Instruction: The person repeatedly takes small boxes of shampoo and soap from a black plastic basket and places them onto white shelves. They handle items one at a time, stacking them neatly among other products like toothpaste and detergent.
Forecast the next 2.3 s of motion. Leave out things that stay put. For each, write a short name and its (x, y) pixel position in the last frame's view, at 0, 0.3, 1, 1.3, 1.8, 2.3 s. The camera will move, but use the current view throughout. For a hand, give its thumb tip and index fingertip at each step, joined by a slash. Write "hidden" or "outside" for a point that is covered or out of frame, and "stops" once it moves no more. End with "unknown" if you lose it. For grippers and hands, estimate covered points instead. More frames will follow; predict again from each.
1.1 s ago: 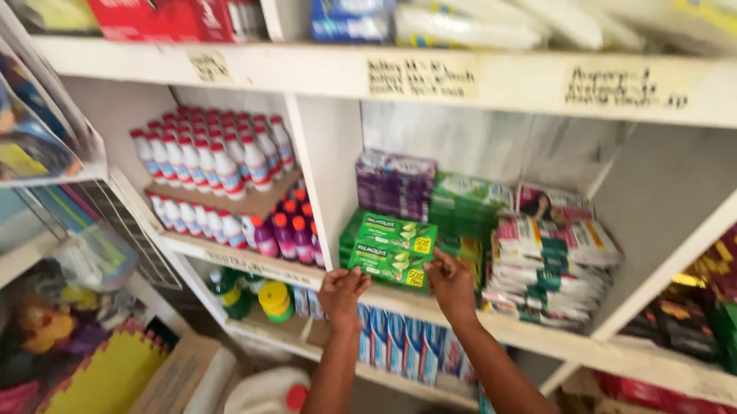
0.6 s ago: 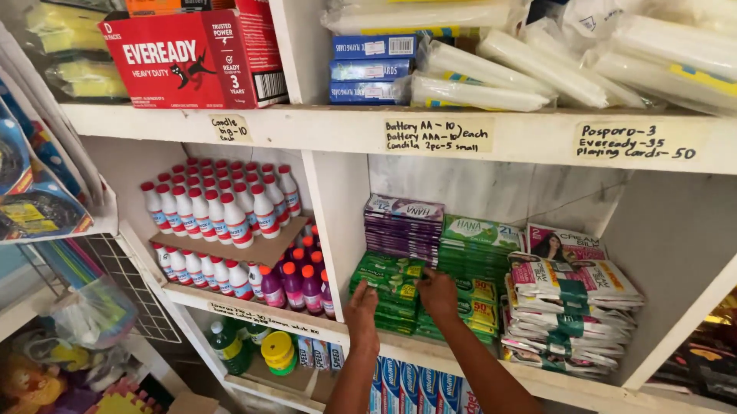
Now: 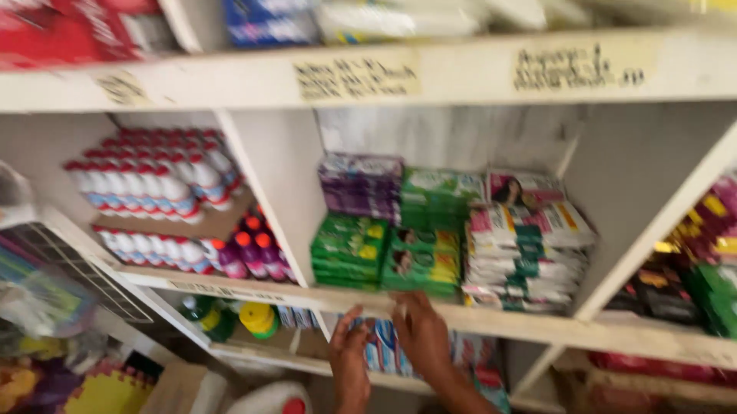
left hand: (364, 328)/(359, 309) outside outside outside outside outside
right hand: (396, 311)/(395, 296) outside outside outside stops

